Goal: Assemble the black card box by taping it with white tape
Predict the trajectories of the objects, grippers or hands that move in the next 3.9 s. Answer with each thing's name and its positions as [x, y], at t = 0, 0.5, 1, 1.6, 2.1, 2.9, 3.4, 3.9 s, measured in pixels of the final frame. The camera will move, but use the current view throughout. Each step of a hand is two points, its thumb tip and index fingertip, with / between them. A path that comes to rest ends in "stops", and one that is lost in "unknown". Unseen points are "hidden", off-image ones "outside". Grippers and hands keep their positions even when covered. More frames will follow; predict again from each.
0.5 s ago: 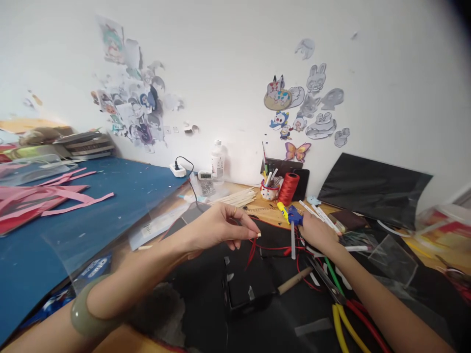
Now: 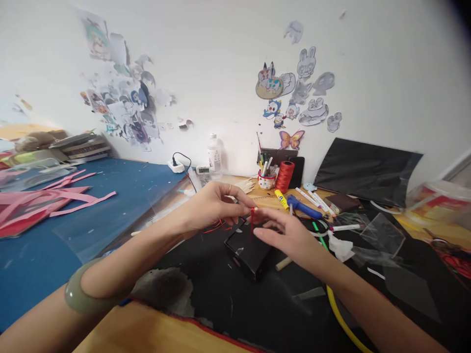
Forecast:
thin wooden stick: [252, 209] [255, 201] [256, 200] [257, 199] [259, 199] [260, 190] [270, 202] [269, 202]
black card box with red string: [250, 248] [262, 253] [258, 251] [256, 249] [256, 250] [254, 248] [269, 258] [261, 255]
left hand: [252, 212]/[254, 210] [255, 202]/[259, 200] [258, 198]/[259, 195] [259, 199]/[259, 195] [261, 199]/[263, 195] [262, 195]/[263, 191] [270, 205]/[274, 199] [269, 203]/[267, 203]
right hand: [257, 223]/[252, 211] [255, 217]/[253, 201] [262, 207]/[258, 200] [262, 205]/[262, 201] [263, 205]/[262, 201] [275, 197]/[269, 189] [269, 213]/[264, 201] [267, 212]/[267, 207]

